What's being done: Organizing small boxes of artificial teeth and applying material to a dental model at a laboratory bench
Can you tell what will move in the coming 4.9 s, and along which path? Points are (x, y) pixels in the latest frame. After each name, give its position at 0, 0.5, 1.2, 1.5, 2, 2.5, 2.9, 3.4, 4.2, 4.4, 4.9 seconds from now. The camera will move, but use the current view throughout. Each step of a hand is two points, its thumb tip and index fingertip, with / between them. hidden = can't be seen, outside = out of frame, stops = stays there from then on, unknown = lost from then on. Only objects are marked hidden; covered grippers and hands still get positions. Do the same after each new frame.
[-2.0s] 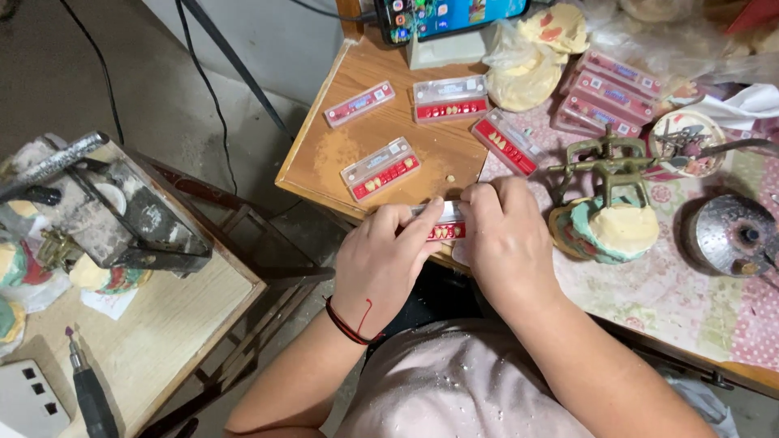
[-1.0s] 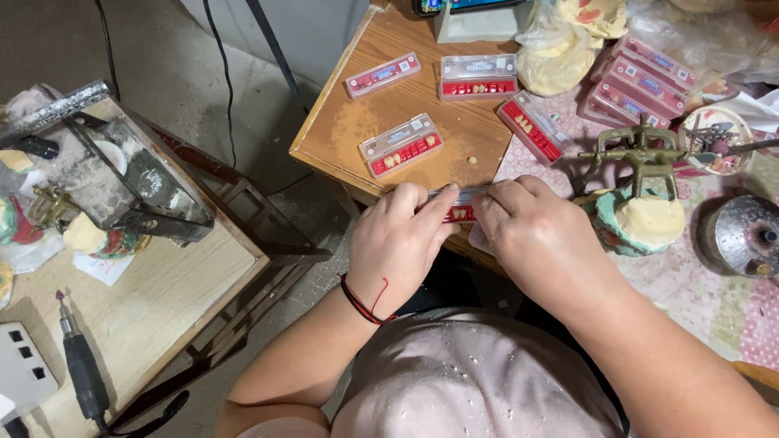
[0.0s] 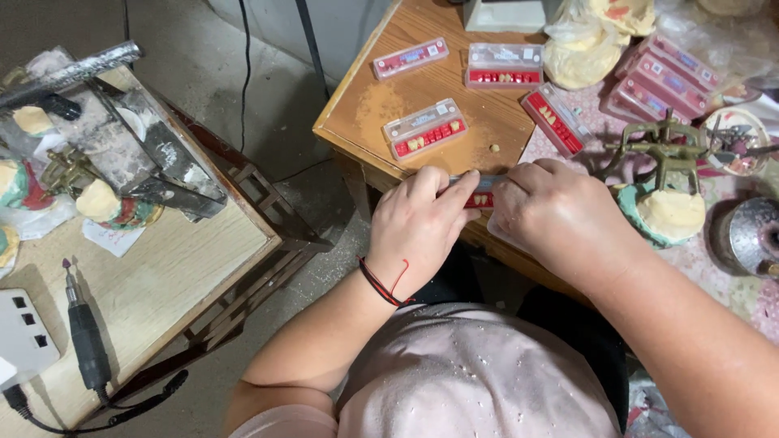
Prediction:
left hand: (469, 207)/(477, 176) (455, 191)/(436, 157) (412, 148)/(406, 130) (412, 147)/(406, 132) (413, 148)/(406, 133) (416, 153)/(407, 130) (461, 205)/(458, 204) (463, 204)/(455, 209) (460, 201)/(458, 211) stops
right hand: (505, 204)/(516, 202) (464, 125)/(463, 117) (436, 132)/(438, 131) (437, 121)/(447, 126) (446, 141)/(433, 125) (489, 164)/(499, 160) (501, 201)/(503, 192) (501, 184)/(508, 195) (497, 211)/(499, 197) (496, 213)/(498, 193) (496, 209)/(499, 182)

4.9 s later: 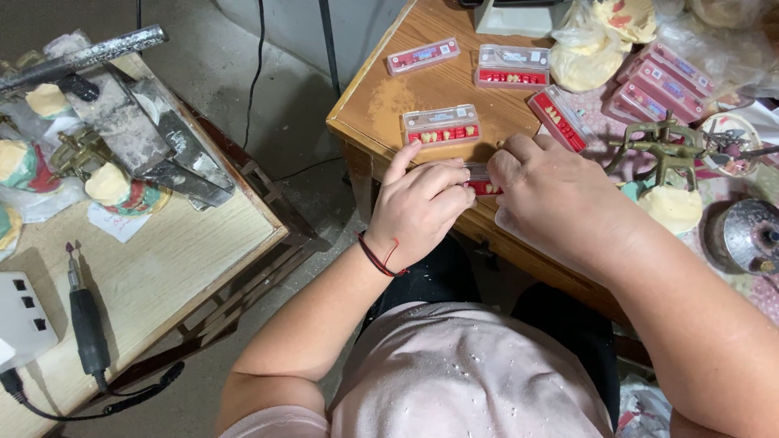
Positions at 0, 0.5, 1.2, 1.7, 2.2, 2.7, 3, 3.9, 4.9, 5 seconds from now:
left hand: (466, 190)/(467, 200) (471, 193)/(468, 199) (468, 188)/(468, 198) (427, 143)/(420, 133) (424, 142)/(421, 140) (423, 141)/(419, 142) (421, 140)/(420, 143) (477, 195)/(465, 199) (480, 193)/(468, 195) (481, 193)/(471, 194)
right hand: (502, 202)/(506, 176) (504, 198)/(509, 181) (494, 185)/(502, 170) (441, 138)/(450, 129) (446, 134)/(454, 133) (448, 128)/(451, 118) (452, 127)/(453, 121) (508, 185)/(513, 190) (496, 180)/(512, 184) (489, 166)/(508, 164)

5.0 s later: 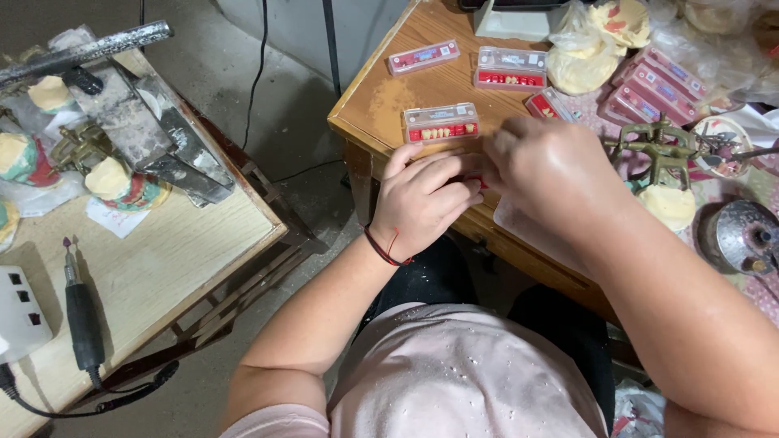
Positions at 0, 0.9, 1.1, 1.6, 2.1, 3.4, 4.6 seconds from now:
clear plastic tooth box with red insert: (482, 176) (486, 173) (486, 173) (486, 173) (505, 185) hidden hidden
tooth box with pink labelled lid: (422, 57) (422, 57) (422, 57) (422, 57) (422, 57) (431, 56) (503, 158)
left hand: (482, 192)/(472, 192) (420, 133)/(419, 138) (419, 130)/(418, 138) (422, 131)/(418, 131) (472, 207)/(465, 197) (428, 75)/(404, 25) (488, 172)/(484, 149)
right hand: (491, 165)/(509, 163) (465, 112)/(469, 111) (459, 121)/(458, 110) (529, 75)/(505, 75) (537, 192)/(543, 193) (640, 386)/(627, 362) (529, 218)/(528, 208)

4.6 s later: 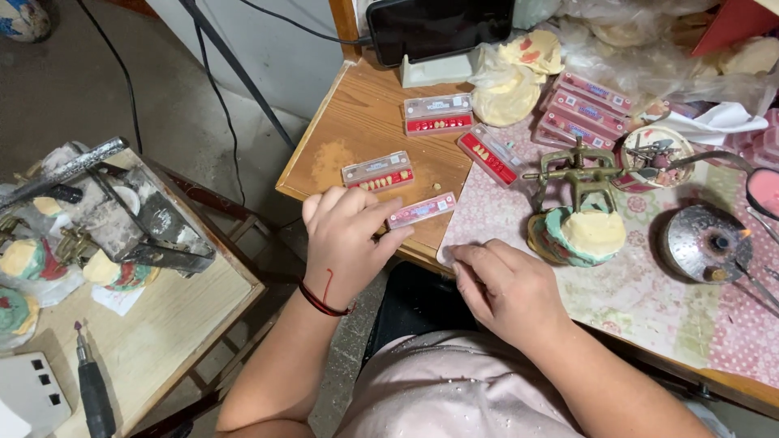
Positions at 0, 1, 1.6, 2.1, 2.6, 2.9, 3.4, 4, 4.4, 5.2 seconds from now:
tooth box with pink labelled lid: (421, 211) (447, 217) (447, 217) (439, 234) (433, 242) (434, 243) (434, 235) stops
open clear tooth box with red insert: (438, 114) (441, 115) (381, 199) (395, 192) stops
left hand: (411, 225)/(401, 205) (428, 145)/(419, 107) (373, 227)/(360, 190) (385, 233)/(366, 182) (434, 254)/(413, 231) (433, 255)/(414, 231) (434, 255)/(410, 216) (433, 257)/(420, 235) (429, 256)/(419, 233) (426, 256)/(418, 234)
right hand: (456, 264)/(453, 254) (471, 272)/(468, 260) (484, 252)/(469, 240) (472, 238)/(454, 225) (454, 250)/(448, 235) (455, 243)/(447, 235) (460, 218)/(463, 216) (452, 234)/(449, 240) (455, 235)/(454, 236) (455, 253)/(456, 243)

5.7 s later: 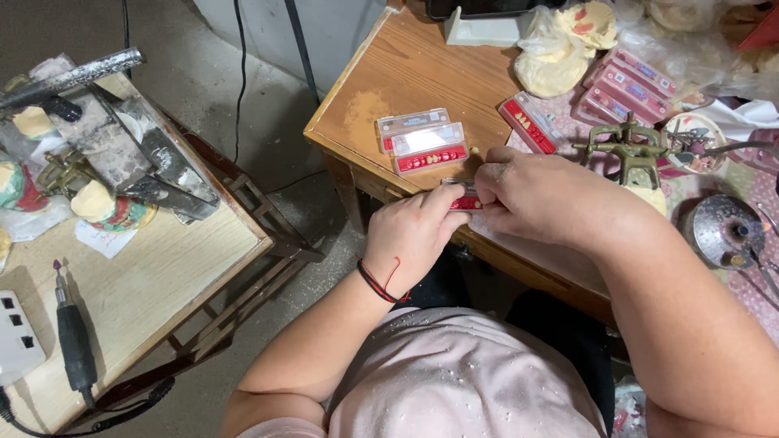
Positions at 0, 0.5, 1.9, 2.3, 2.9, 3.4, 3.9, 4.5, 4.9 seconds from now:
open clear tooth box with red insert: (430, 148) (430, 148) (415, 155) (417, 154) (418, 157) (434, 156) stops
left hand: (466, 217)/(460, 192) (458, 217)/(446, 188) (408, 176)/(406, 175) (409, 176)/(409, 175) (409, 174)/(406, 182) (466, 214)/(466, 211) (465, 214)/(464, 212) (467, 212)/(457, 216) (471, 210)/(459, 215)
right hand: (491, 212)/(499, 201) (468, 170)/(479, 152) (446, 169)/(454, 158) (447, 166)/(457, 153) (453, 143)/(459, 145) (481, 207)/(487, 194) (489, 197)/(493, 195) (482, 202)/(483, 197) (486, 215)/(505, 205)

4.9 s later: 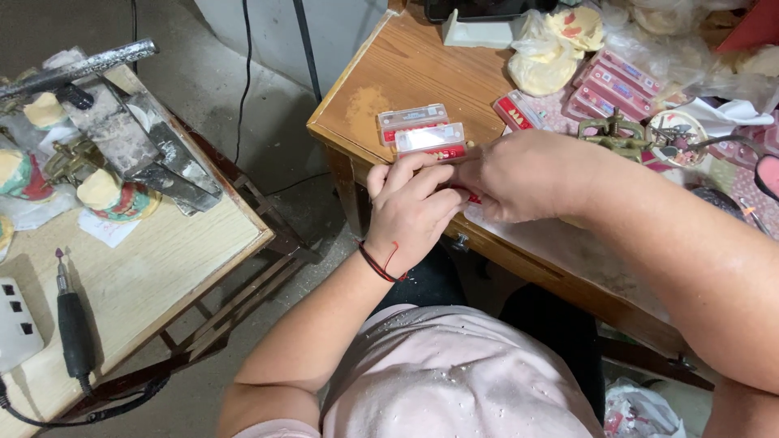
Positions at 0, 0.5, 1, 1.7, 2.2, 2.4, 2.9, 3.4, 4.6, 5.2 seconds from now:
open clear tooth box with red insert: (431, 142) (431, 142) (431, 142) (407, 147) stops
left hand: (467, 197)/(456, 201) (476, 144)/(475, 138) (445, 123)/(444, 119) (411, 162)/(402, 165) (412, 161)/(401, 164) (412, 164)/(401, 166) (405, 160)/(401, 164) (411, 165)/(405, 166) stops
right hand: (481, 202)/(499, 194) (487, 144)/(490, 135) (444, 119)/(435, 113) (431, 150)/(443, 153) (424, 147)/(436, 149) (426, 147)/(436, 139) (424, 149)/(439, 148) (429, 147)/(444, 145) (422, 155)/(425, 148) (423, 160)/(434, 153)

